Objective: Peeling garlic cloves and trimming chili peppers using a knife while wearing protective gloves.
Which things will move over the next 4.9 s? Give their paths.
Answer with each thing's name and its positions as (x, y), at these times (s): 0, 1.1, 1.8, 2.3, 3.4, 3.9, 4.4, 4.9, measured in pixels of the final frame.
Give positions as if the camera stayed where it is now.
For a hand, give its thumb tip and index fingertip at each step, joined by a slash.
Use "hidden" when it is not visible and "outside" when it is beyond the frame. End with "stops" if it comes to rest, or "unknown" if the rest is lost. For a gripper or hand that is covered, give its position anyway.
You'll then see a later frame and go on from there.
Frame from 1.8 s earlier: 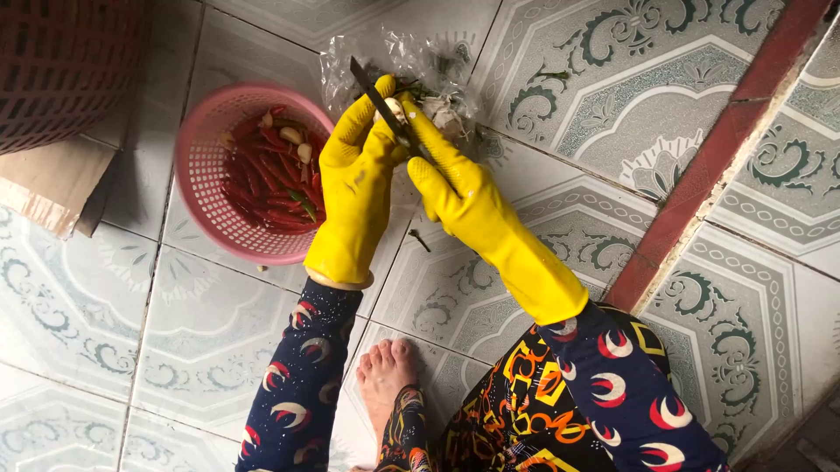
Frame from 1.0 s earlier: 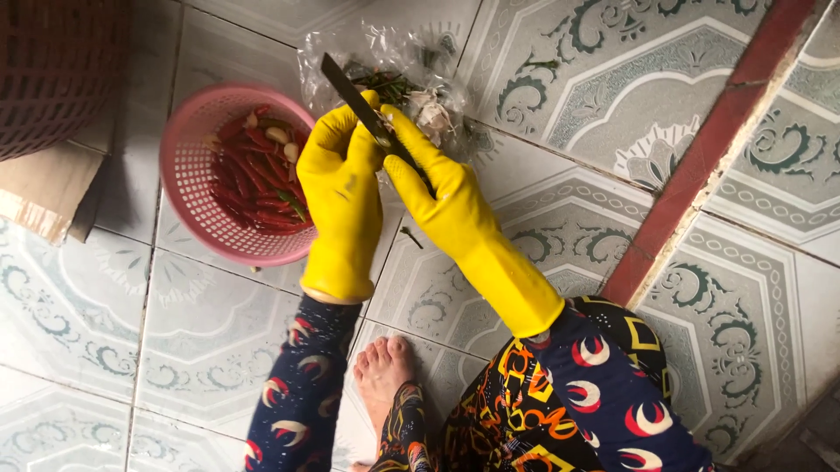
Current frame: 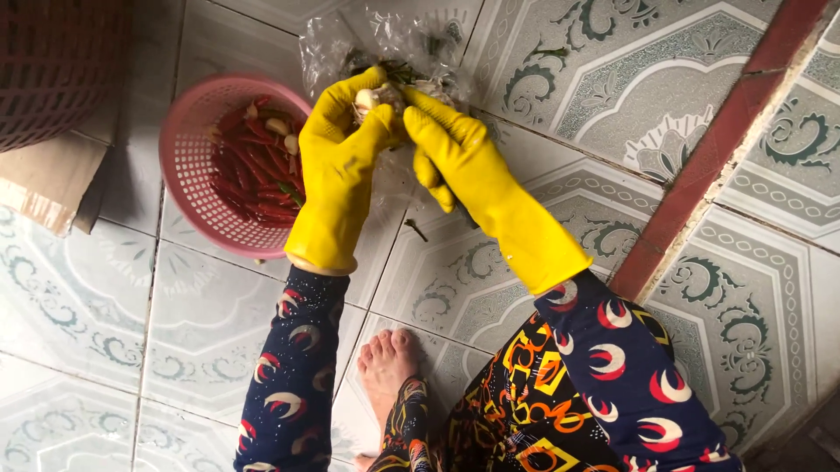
dark-bladed knife: (409, 115) hidden (401, 155) (384, 159) (374, 185) (400, 158) (393, 164) (390, 167)
large garlic clove: (370, 100) (360, 114) (374, 132) (376, 135) (251, 146) stops
garlic clove: hidden hidden hidden hidden (295, 167) (378, 157) (368, 155) (379, 155)
left hand: (386, 114)/(374, 76) (376, 146)/(364, 87) (368, 157)/(369, 117) (365, 155)/(382, 123) (297, 198)/(285, 155) (394, 171)/(373, 133) (386, 172)/(369, 126) (366, 159)/(372, 133)
right hand: (412, 117)/(391, 95) (401, 157)/(380, 98) (401, 162)/(375, 109) (404, 184)/(386, 116) (375, 202)/(353, 149) (415, 179)/(394, 140) (407, 184)/(384, 147) (406, 194)/(381, 148)

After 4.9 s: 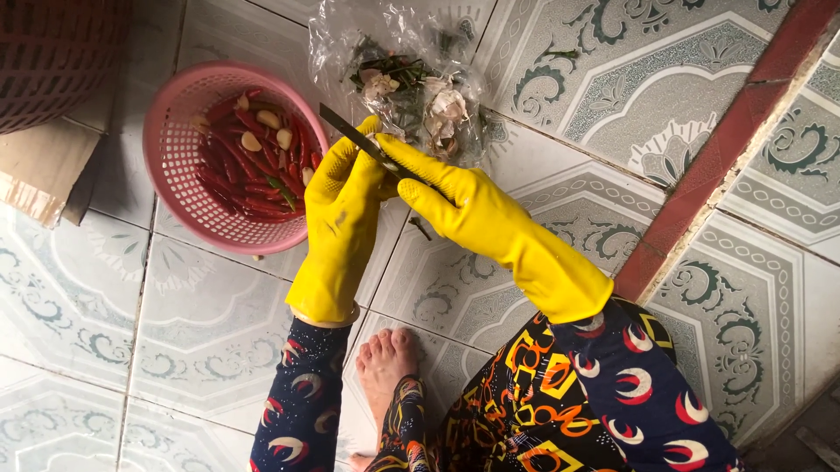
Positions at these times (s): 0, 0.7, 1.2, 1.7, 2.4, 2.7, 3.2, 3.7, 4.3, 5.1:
left hand: (369, 157)/(375, 131) (367, 163)/(370, 144) (390, 170)/(382, 150) (382, 163)/(378, 142) (372, 155)/(360, 137) (379, 162)/(370, 147) (377, 164)/(368, 147) (373, 152)/(353, 133) (380, 154)/(379, 150) (381, 160)/(382, 147)

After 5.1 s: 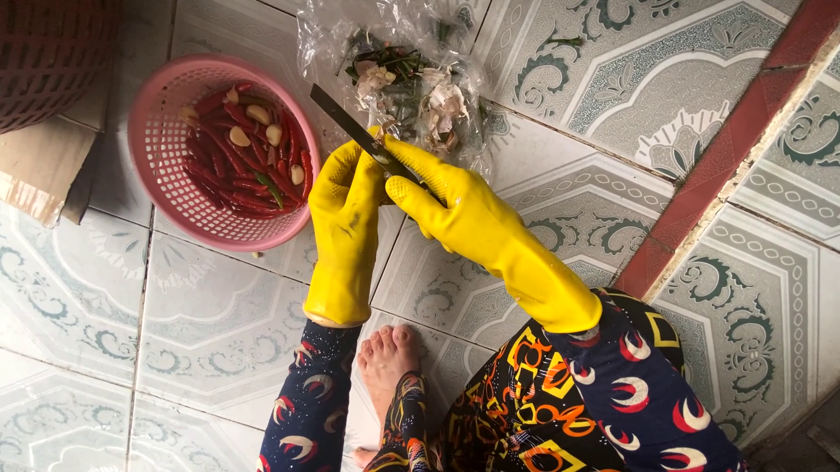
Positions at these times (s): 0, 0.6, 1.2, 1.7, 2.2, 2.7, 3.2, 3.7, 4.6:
dark-bladed knife: (382, 155) (380, 160) (378, 159) (378, 155) (383, 159) (387, 152) (394, 146) (392, 159) (398, 166)
right hand: (398, 190)/(389, 157) (391, 197)/(392, 148) (389, 198)/(390, 145) (392, 196)/(392, 142) (394, 189)/(389, 144) (400, 174)/(384, 141) (402, 170)/(393, 138) (403, 190)/(394, 149) (406, 186)/(388, 157)

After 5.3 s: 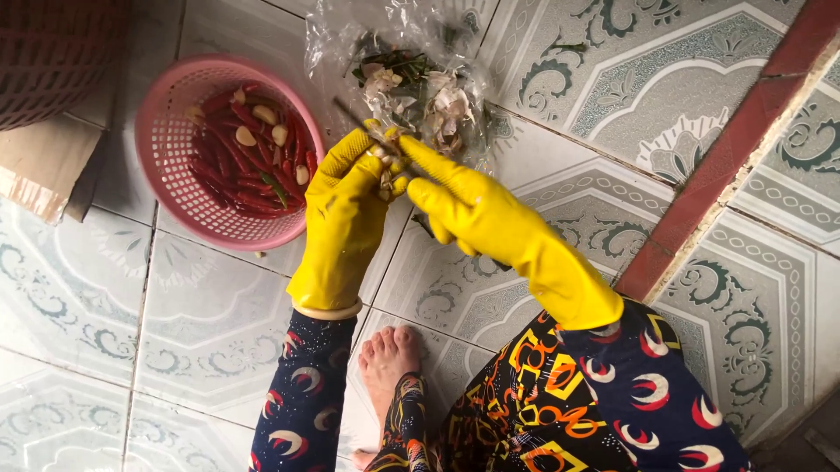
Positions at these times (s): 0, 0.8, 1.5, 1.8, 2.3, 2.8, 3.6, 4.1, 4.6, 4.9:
dark-bladed knife: (404, 161) (397, 156) (403, 163) (395, 168) (403, 155) (419, 147) (416, 159) (404, 178) (415, 162) (407, 179)
garlic clove: (382, 151) (384, 148) (381, 150) (383, 143) (382, 153) (392, 153) (372, 150) (391, 157) (384, 163) (403, 162)
left hand: (380, 150)/(378, 126) (385, 148)/(372, 133) (378, 148)/(365, 133) (386, 152)/(369, 137) (374, 152)/(372, 133) (389, 156)/(386, 133) (372, 146)/(375, 142) (376, 156)/(392, 120) (344, 141)/(382, 136) (412, 198)/(402, 127)
right hand: (419, 191)/(406, 152) (416, 183)/(403, 153) (414, 183)/(395, 159) (406, 196)/(397, 156) (417, 173)/(397, 149) (442, 178)/(428, 149) (436, 187)/(417, 154) (423, 213)/(399, 155) (437, 193)/(415, 149) (423, 209)/(409, 157)

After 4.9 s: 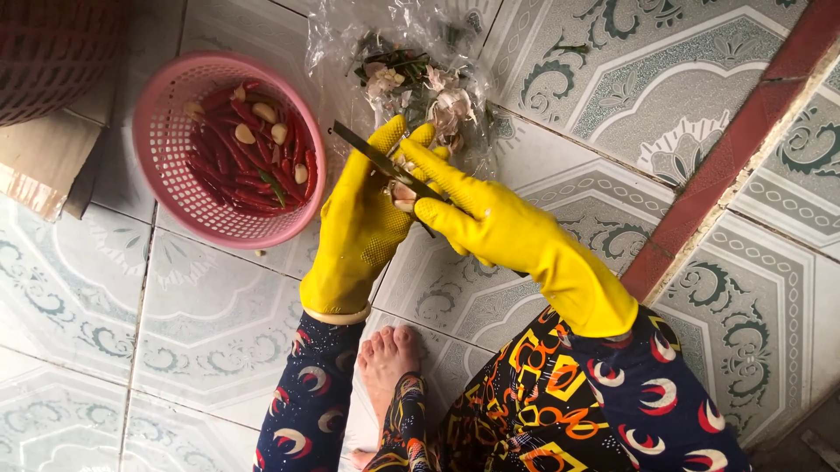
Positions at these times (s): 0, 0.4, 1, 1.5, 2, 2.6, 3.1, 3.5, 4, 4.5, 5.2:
dark-bladed knife: (407, 180) (503, 164) (392, 184) (370, 187) (368, 194) (378, 195) (387, 174) (392, 166) (382, 187) stops
garlic clove: (403, 163) (361, 151) (295, 132) stops
pinkish unpeeled garlic clove: (403, 194) (323, 269) stops
small garlic clove: hidden hidden hidden (350, 154) (358, 170) (365, 179) (366, 172) (367, 166) (385, 206) (386, 211) (387, 216)
left hand: (411, 199)/(401, 127) (184, 157)/(162, 110) (237, 187)/(212, 139) (357, 186)/(341, 101) (370, 202)/(340, 103) (370, 200)/(349, 162) (393, 198)/(379, 150) (383, 177)/(377, 147) (366, 183)/(375, 174) (383, 178)/(384, 175) (375, 189)/(386, 188)
right hand: (423, 210)/(408, 157) (486, 148)/(464, 99) (407, 221)/(385, 169) (397, 226)/(368, 171) (392, 229)/(369, 173) (403, 229)/(379, 172) (406, 212)/(395, 163) (413, 200)/(388, 155) (406, 223)/(380, 161) (408, 222)/(378, 170) (405, 207)/(379, 175)

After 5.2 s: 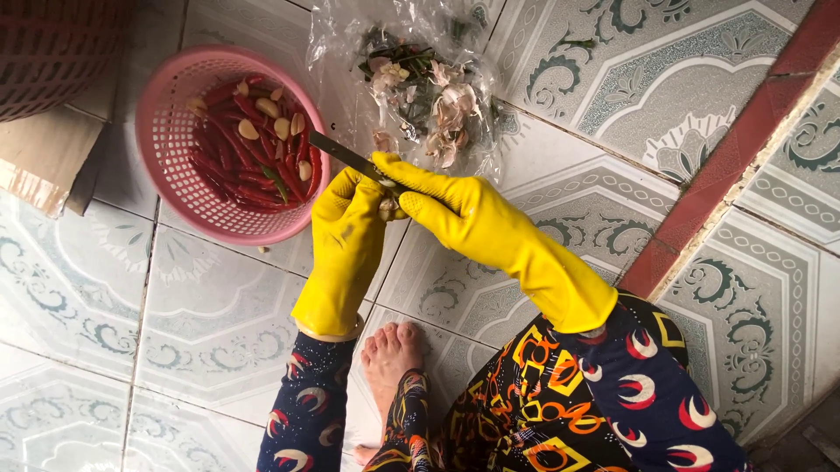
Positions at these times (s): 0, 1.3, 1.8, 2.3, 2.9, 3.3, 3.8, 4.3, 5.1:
left hand: (377, 178)/(388, 178) (388, 177)/(393, 178) (384, 176)/(392, 167) (401, 183)/(392, 154) (410, 197)/(396, 155) (409, 200)/(405, 176) (409, 201)/(403, 164) (385, 173)/(394, 157) (392, 159)/(397, 147)
right hand: (408, 195)/(382, 164) (412, 208)/(389, 155) (409, 199)/(383, 151) (406, 202)/(382, 153) (406, 205)/(385, 155) (407, 206)/(388, 154) (407, 211)/(388, 157) (410, 217)/(389, 166) (412, 181)/(389, 155)

